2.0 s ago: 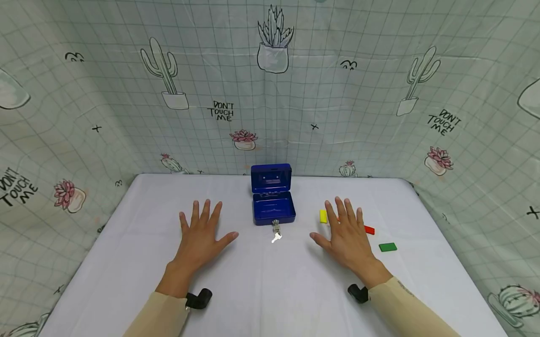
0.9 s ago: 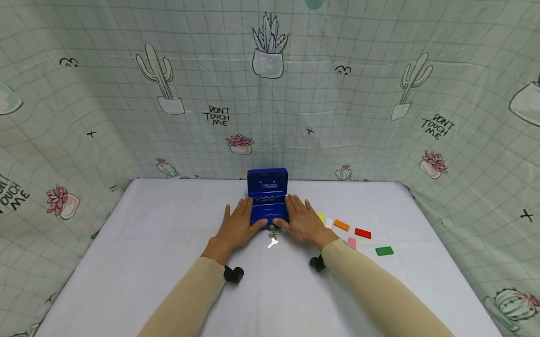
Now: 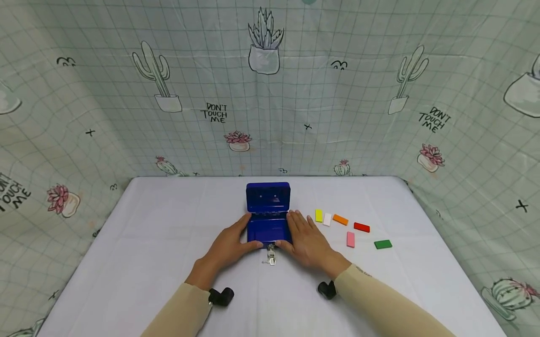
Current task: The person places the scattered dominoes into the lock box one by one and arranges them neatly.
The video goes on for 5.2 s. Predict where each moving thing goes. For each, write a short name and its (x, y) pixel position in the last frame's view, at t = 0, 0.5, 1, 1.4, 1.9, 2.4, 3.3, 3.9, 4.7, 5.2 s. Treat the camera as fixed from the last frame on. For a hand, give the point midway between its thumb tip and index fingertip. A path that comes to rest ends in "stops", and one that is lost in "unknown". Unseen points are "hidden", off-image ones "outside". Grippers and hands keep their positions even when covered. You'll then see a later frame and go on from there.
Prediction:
blue metal lock box with keys: (268, 215) (269, 225) stops
left hand: (259, 226) (257, 234) stops
right hand: (284, 227) (286, 238) unknown

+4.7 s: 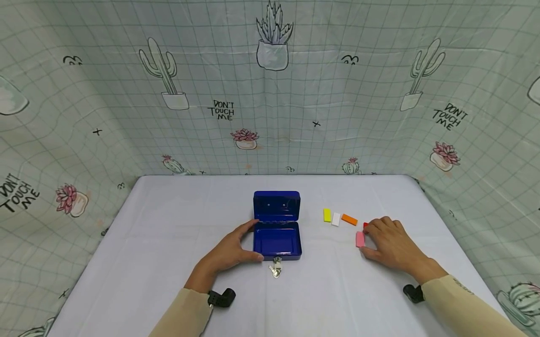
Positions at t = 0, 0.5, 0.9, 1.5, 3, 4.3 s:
pink domino: (360, 239) (355, 237) (344, 235) (324, 233) (272, 232) (261, 238)
right hand: (363, 238) (359, 235) (349, 234) (328, 232) (276, 231) (266, 237)

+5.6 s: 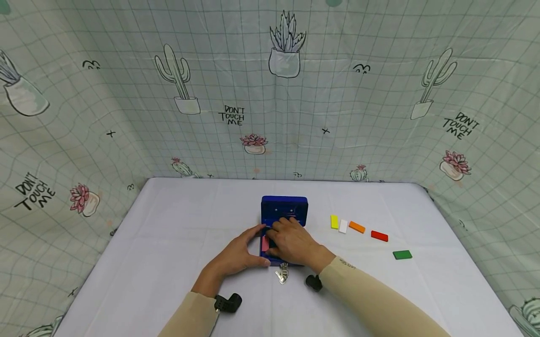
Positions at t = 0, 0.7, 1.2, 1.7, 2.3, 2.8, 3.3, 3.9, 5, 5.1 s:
right hand: (269, 242) (276, 237) (308, 228) (331, 220) (346, 221) (382, 237) (403, 253) (405, 257) (396, 251) (395, 252)

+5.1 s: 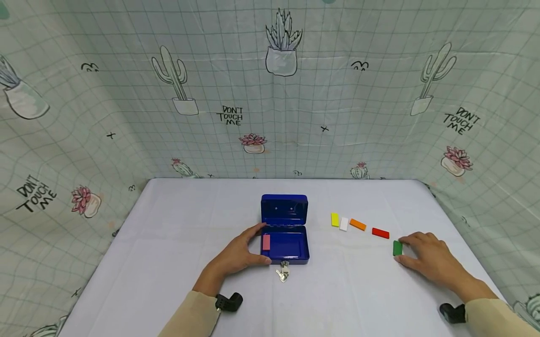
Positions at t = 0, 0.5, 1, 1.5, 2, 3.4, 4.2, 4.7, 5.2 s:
green domino: (397, 248) (397, 245) (391, 240) (369, 234) (352, 232) (304, 234) (285, 237) (282, 239) (282, 240)
right hand: (396, 249) (397, 246) (392, 240) (370, 232) (354, 231) (306, 233) (287, 236) (284, 239) (284, 240)

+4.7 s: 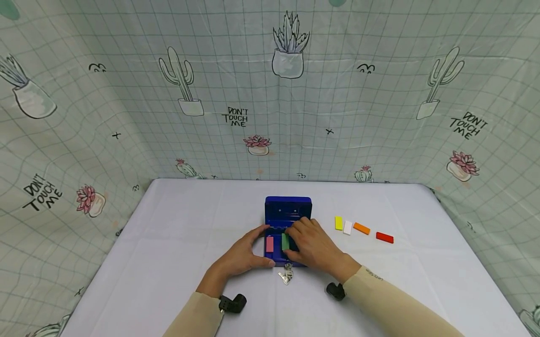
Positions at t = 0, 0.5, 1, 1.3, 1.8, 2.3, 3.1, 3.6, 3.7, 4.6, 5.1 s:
right hand: (288, 242) (288, 242) (284, 244) (283, 245) (282, 244) (281, 244) (281, 242) (286, 239) (289, 238) (342, 229) (364, 227)

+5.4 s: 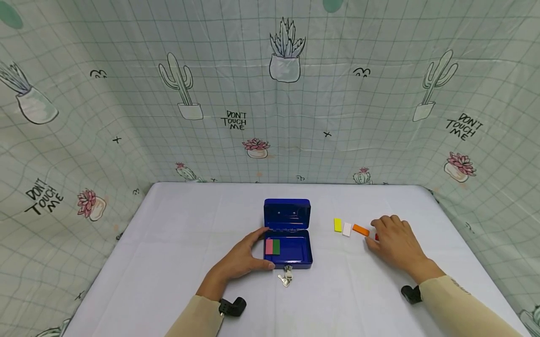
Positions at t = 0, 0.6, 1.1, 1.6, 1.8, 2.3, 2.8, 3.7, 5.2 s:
red domino: (377, 238) (378, 238) (381, 241) (388, 242) (388, 242) (387, 241) (386, 240) (385, 240) (372, 239)
right hand: (371, 231) (374, 237) (380, 241) (391, 245) (391, 246) (390, 244) (390, 242) (387, 242) (374, 239)

